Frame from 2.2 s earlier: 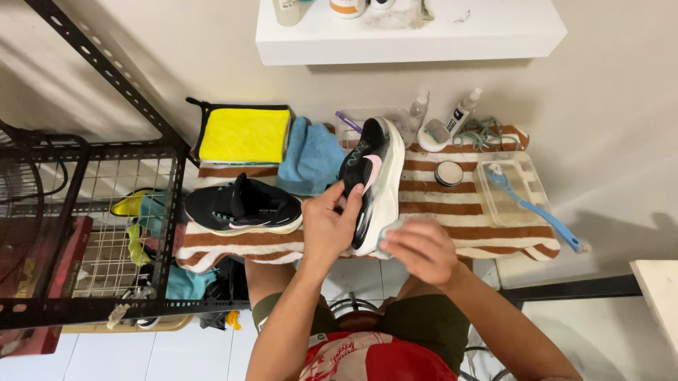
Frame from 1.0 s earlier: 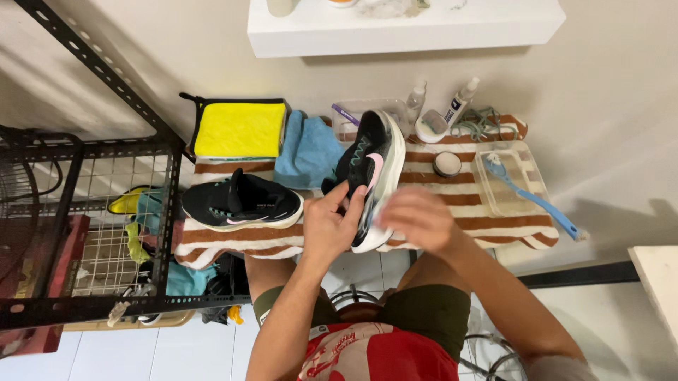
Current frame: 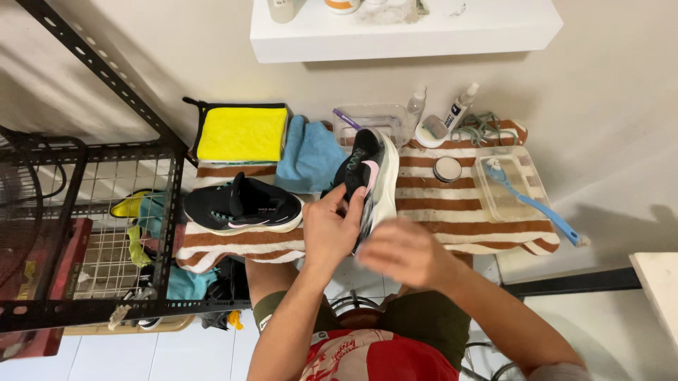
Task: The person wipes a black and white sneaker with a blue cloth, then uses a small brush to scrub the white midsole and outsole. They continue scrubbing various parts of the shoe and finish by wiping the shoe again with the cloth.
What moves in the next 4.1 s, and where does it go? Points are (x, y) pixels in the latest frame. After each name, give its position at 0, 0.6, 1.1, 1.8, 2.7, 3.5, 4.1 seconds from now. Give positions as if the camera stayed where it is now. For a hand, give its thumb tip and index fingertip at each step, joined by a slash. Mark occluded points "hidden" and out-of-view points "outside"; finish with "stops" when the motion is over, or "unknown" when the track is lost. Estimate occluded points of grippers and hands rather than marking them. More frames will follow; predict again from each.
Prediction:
black and white sneaker: (371, 186) (368, 197) (368, 194) (369, 200) (369, 210) (389, 195) (385, 205)
small foamy blue scrubbing brush: (360, 254) (366, 270) (364, 258) (394, 214) (411, 224) (400, 191) (413, 187)
left hand: (360, 197)/(361, 198) (357, 199)/(356, 200) (364, 201)/(361, 198) (355, 203)/(355, 197) (355, 203)/(323, 194) (377, 173)/(387, 163) (392, 180)/(405, 172)
right hand: (364, 264)/(359, 268) (367, 284)/(363, 288) (357, 280)/(358, 285) (406, 219)/(396, 223) (422, 225)/(412, 223) (406, 197)/(398, 202) (419, 197)/(413, 197)

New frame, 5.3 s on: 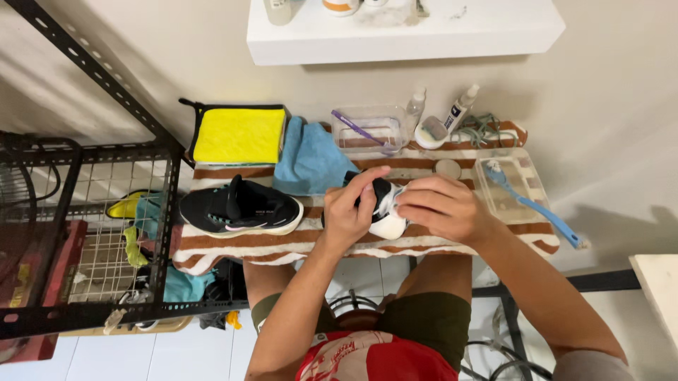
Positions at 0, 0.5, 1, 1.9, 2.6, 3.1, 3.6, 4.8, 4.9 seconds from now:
black and white sneaker: (379, 208) (371, 201) (368, 199) (361, 186) (366, 186) (371, 204) (366, 208) (358, 195) (356, 195)
small foamy blue scrubbing brush: (397, 198) (392, 205) (395, 176) (384, 172) (389, 153) (393, 167) (384, 192) (392, 177) (373, 202)
left hand: (367, 187)/(390, 176) (353, 174)/(372, 159) (345, 173)/(364, 160) (342, 145)/(356, 131) (354, 167)/(363, 144) (371, 167)/(389, 145) (372, 168)/(390, 149) (362, 147)/(377, 135) (360, 146)/(374, 132)
right hand: (411, 220)/(398, 220) (401, 213)/(394, 211) (409, 181)/(400, 181) (389, 193)/(383, 193) (400, 160)/(394, 159) (398, 176)/(396, 180) (390, 199)/(382, 201) (396, 194)/(392, 190) (372, 217)/(379, 221)

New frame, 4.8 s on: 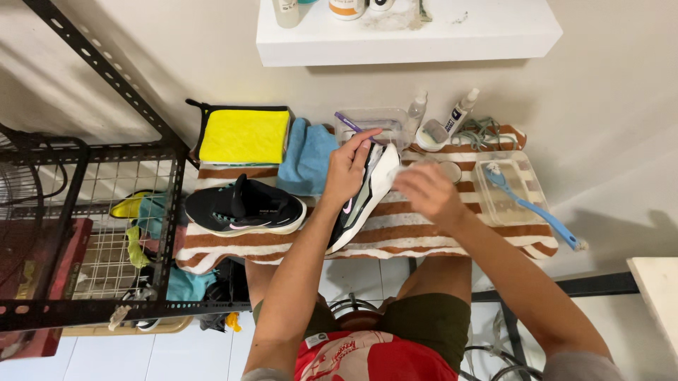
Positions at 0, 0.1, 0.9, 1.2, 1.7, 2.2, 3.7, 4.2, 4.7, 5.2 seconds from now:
small foamy blue scrubbing brush: (395, 178) (376, 202) (363, 209) (356, 215) (364, 199) (362, 199) (349, 253) (345, 260) (347, 255) (358, 235)
left hand: (366, 148)/(381, 137) (364, 147)/(378, 134) (362, 147)/(368, 132) (367, 148)/(371, 133) (366, 152)/(375, 136) (365, 152)/(375, 133) (357, 149)/(360, 130) (347, 147)/(349, 129) stops
right hand: (398, 195)/(394, 191) (375, 217)/(382, 221) (360, 219)/(365, 221) (355, 223)/(366, 223) (362, 208)/(369, 210) (360, 212)/(367, 213) (346, 267)/(346, 269) (344, 274)/(349, 278) (348, 272)/(349, 273) (358, 246)/(361, 249)

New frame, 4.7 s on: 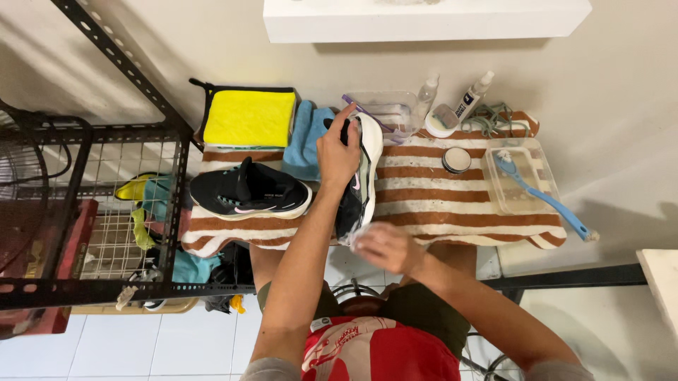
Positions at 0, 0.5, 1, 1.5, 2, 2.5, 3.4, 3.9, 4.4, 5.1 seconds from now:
small foamy blue scrubbing brush: (353, 239) (364, 220) (360, 227) (361, 227) (350, 241) (363, 210) (347, 238) (361, 201) (371, 164) (356, 191)
right hand: (354, 256)/(355, 257) (364, 231)/(367, 233) (367, 235)/(369, 228) (362, 233)/(365, 233) (352, 251)/(355, 254) (363, 224)/(364, 226) (343, 252)/(347, 257) (362, 213)/(358, 213) (375, 170)/(370, 171) (359, 197)/(360, 203)

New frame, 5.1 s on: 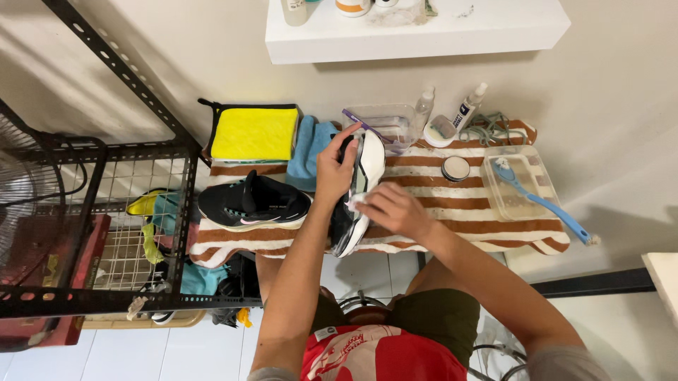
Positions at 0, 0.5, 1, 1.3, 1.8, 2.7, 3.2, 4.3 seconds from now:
black and white sneaker: (358, 189) (359, 192) (369, 203) (368, 205) (358, 184) (360, 180) stops
small foamy blue scrubbing brush: (357, 201) (363, 198) (378, 183) (391, 160) (379, 181) (371, 175) (375, 180) (368, 230)
left hand: (356, 151)/(360, 133) (331, 144)/(332, 126) (344, 152)/(348, 133) (346, 159)/(350, 140) (328, 148)/(327, 122) (329, 140)/(337, 126) (330, 144)/(337, 166) (326, 140)/(334, 162)
right hand: (360, 207)/(361, 213) (370, 206)/(366, 204) (388, 186)/(380, 188) (399, 168)/(395, 165) (382, 192)/(381, 191) (380, 181)/(377, 181) (379, 190)/(377, 194) (375, 237)/(372, 235)

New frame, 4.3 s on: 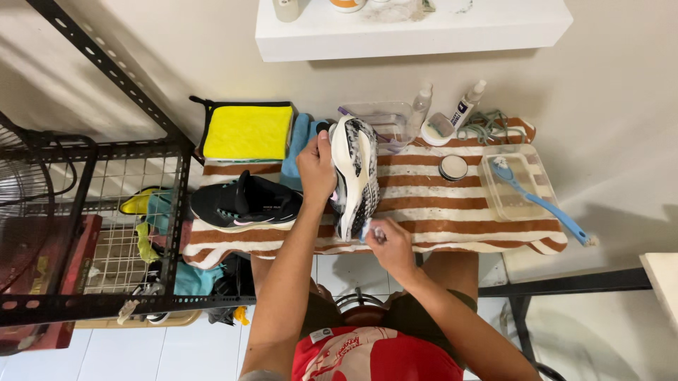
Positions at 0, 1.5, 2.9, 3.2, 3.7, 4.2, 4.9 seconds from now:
black and white sneaker: (354, 178) (367, 174) (372, 183) (372, 184) (372, 184) (378, 184) (372, 182)
small foamy blue scrubbing brush: (367, 231) (357, 200) (374, 145) (376, 150) (373, 152) (384, 135) (386, 165)
left hand: (323, 139)/(331, 162) (346, 138)/(347, 159) (365, 149)/(358, 168) (364, 150)/(359, 171) (366, 150)/(359, 170) (373, 151)/(364, 172) (363, 147)/(358, 167)
right hand: (373, 237)/(370, 235) (357, 214)/(363, 217) (379, 157)/(381, 163) (388, 161)/(382, 169) (379, 163)/(380, 169) (388, 134)/(392, 143) (384, 172)/(388, 174)

